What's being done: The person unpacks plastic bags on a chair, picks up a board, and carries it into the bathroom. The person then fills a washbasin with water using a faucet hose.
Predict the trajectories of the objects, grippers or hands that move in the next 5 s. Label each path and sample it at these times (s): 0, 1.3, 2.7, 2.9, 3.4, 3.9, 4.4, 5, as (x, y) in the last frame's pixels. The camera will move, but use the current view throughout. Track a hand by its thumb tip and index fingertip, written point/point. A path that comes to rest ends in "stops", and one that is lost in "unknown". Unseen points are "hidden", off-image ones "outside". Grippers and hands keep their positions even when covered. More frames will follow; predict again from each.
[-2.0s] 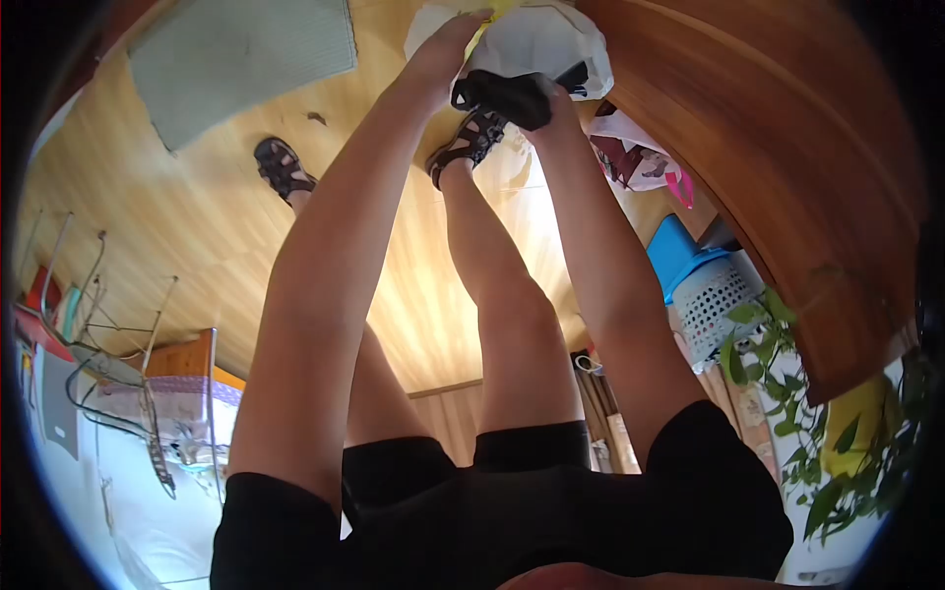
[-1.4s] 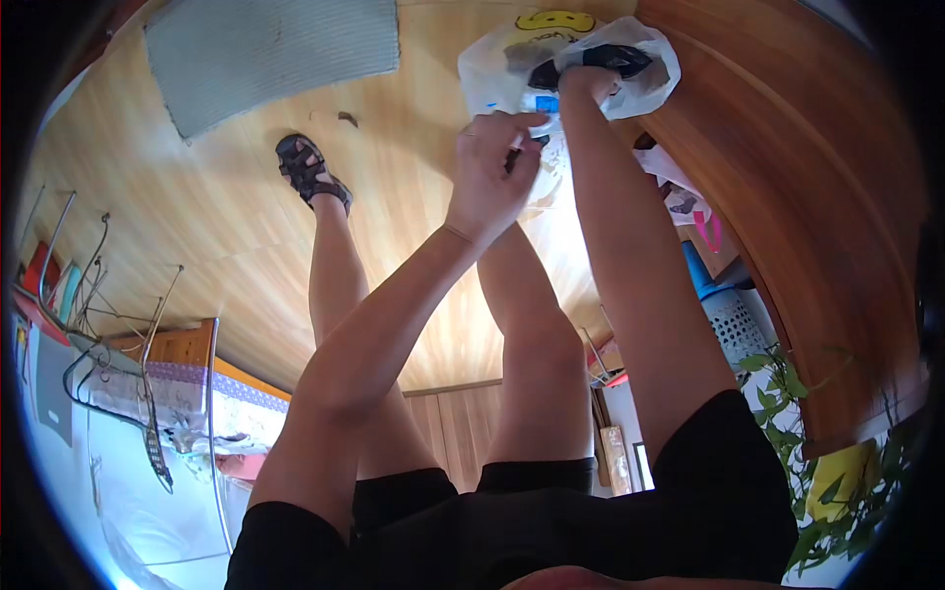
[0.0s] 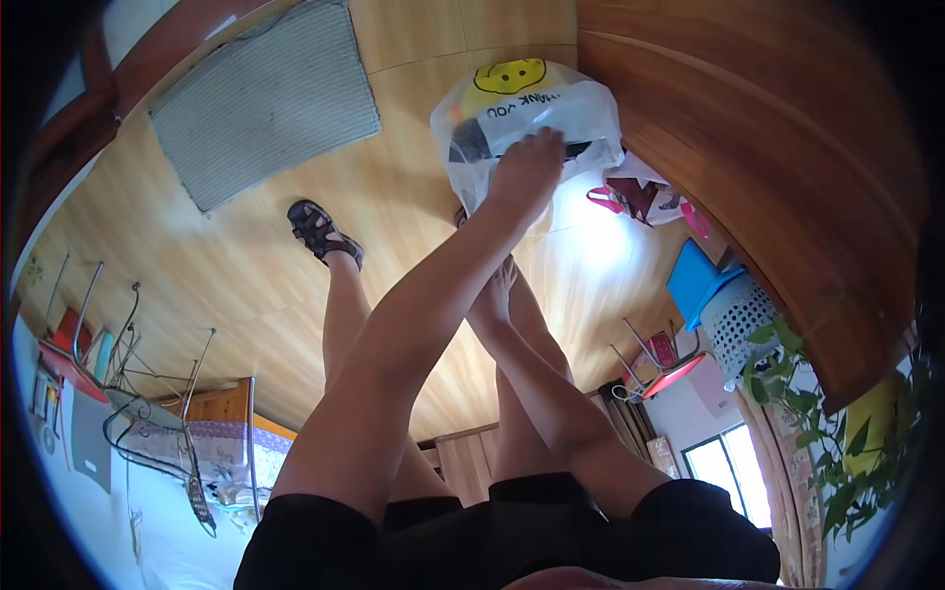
white smiley-face plastic bag: (524, 125) (487, 143) stops
left hand: (550, 163)/(553, 150) (354, 489)/(355, 482) (98, 479)/(97, 472) (63, 464)/(64, 457) unknown
right hand: (453, 274)/(478, 236) (312, 556)/(311, 535) unknown

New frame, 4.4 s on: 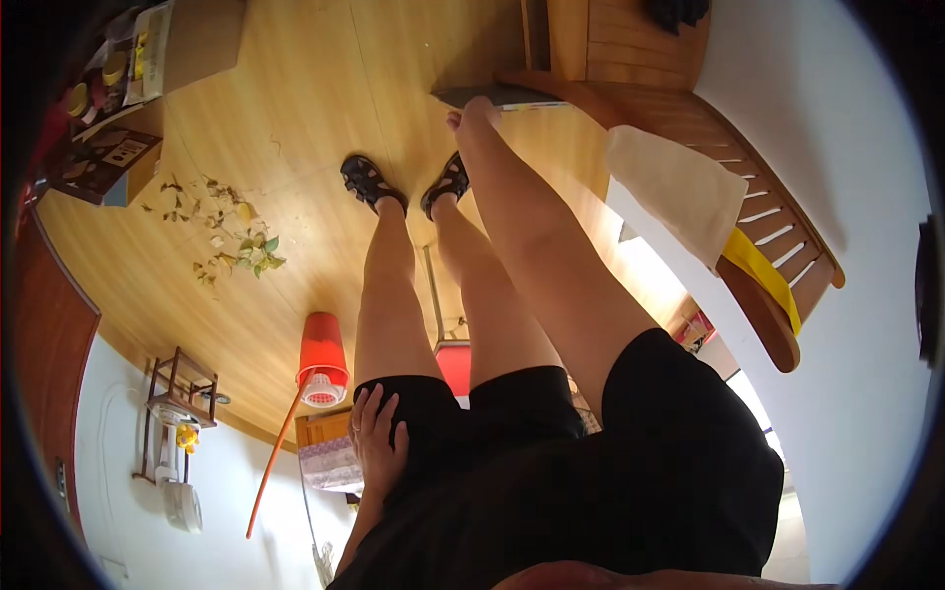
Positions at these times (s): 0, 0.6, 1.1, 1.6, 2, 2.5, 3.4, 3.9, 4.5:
green and white board: (499, 99) (527, 210) (434, 297) (366, 201) (376, 190) (371, 183) (582, 378) (635, 391) (688, 382)
left hand: (401, 426)/(394, 399) (438, 437)/(430, 412) (349, 366)/(374, 353) (341, 249)/(362, 248) (364, 227)/(387, 231) (372, 288)/(375, 266) (245, 414)/(240, 412) (610, 432)/(609, 410) (699, 372)/(697, 355)
right hand: (480, 92)/(473, 105) (580, 287)/(565, 285) (503, 385)/(483, 377) (462, 271)/(440, 274) (486, 258)/(451, 249) (400, 230)/(376, 233) (598, 409)/(582, 412) (644, 407)/(640, 411) (690, 401)/(684, 404)

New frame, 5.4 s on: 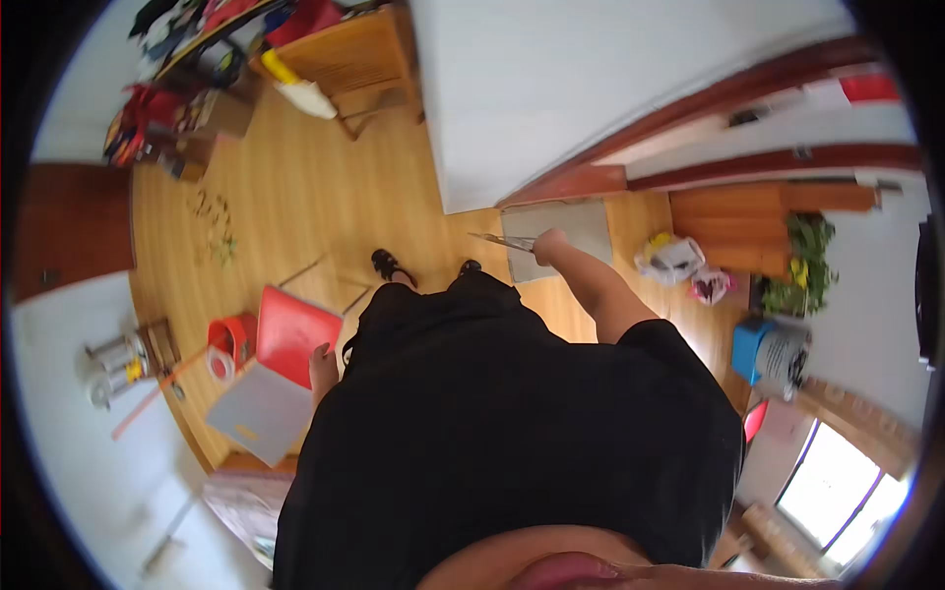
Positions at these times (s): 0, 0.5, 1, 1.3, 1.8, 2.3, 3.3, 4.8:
green and white board: (509, 242) (506, 226) (487, 217) (487, 218) (498, 214) (491, 215) (491, 215) hidden
left hand: (329, 351)/(326, 345) (366, 433)/(360, 427) (361, 428)/(353, 422) (380, 430)/(371, 424) (354, 392)/(350, 386) (269, 262)/(270, 258) (687, 202)/(699, 198) outside
right hand: (546, 260)/(546, 257) (513, 226)/(515, 223) (490, 208)/(495, 203) (489, 217)/(494, 197) (507, 221)/(512, 209) (504, 366)/(509, 366) (676, 347)/(674, 344) outside

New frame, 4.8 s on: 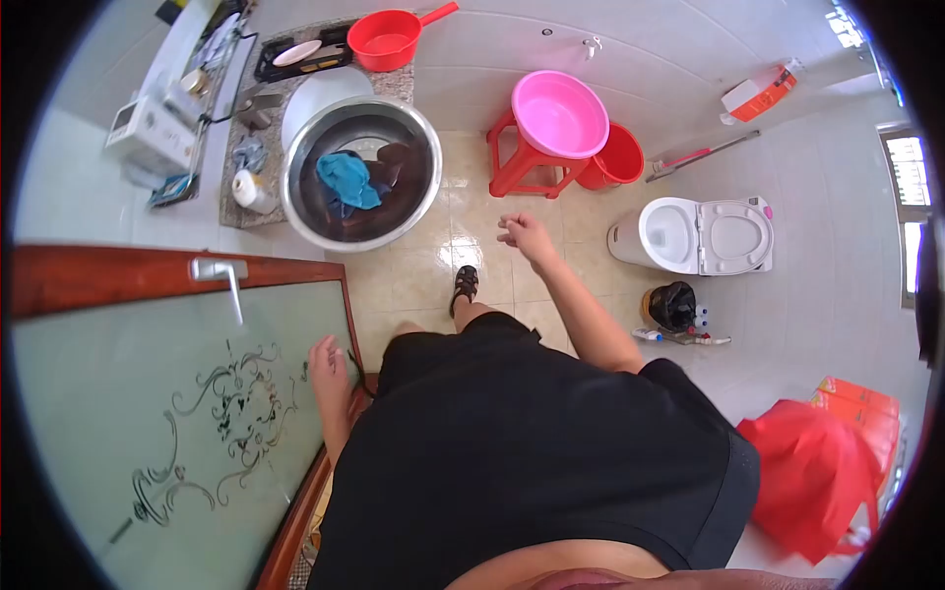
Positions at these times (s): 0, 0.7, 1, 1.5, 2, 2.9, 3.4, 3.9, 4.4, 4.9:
left hand: (337, 352)/(332, 339) (348, 184)/(347, 172) (429, 162)/(425, 153) (469, 179)/(463, 175) (481, 263)/(471, 267) (500, 284)/(502, 292) (488, 188)/(500, 203) outside/(692, 15) (700, 1)/(691, 22) outside/(684, 12)
right hand: (508, 222)/(502, 219) (545, 143)/(543, 151) (561, 146)/(553, 152) (585, 147)/(589, 156) (592, 40)/(596, 43) stops

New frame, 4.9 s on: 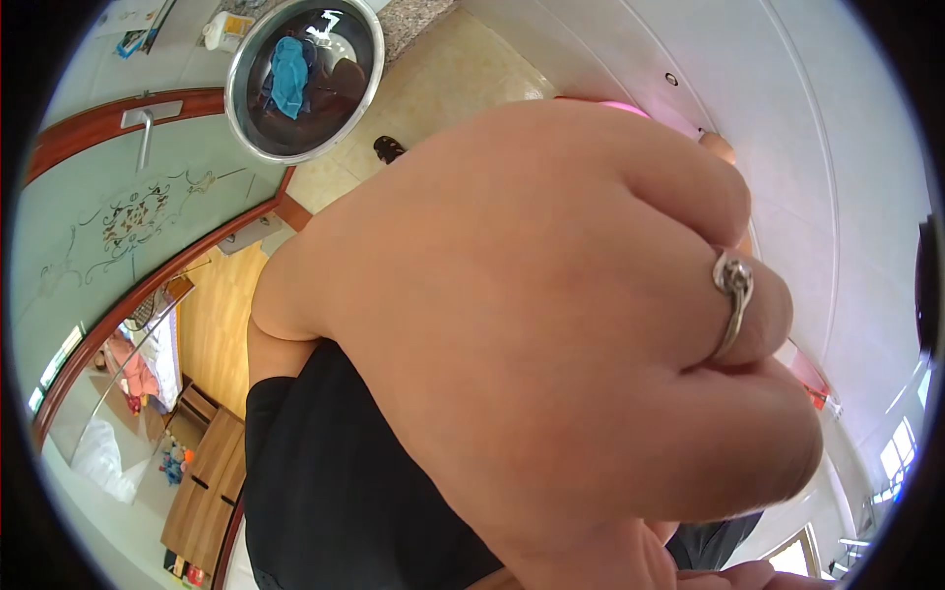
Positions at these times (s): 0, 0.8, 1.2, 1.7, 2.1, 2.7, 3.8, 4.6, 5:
left hand: (665, 509)/(628, 443) (731, 448)/(705, 320) (718, 336)/(737, 306) (627, 440)/(666, 462) (611, 401)/(660, 460) (358, 238)/(356, 248) (373, 228)/(370, 234) stops

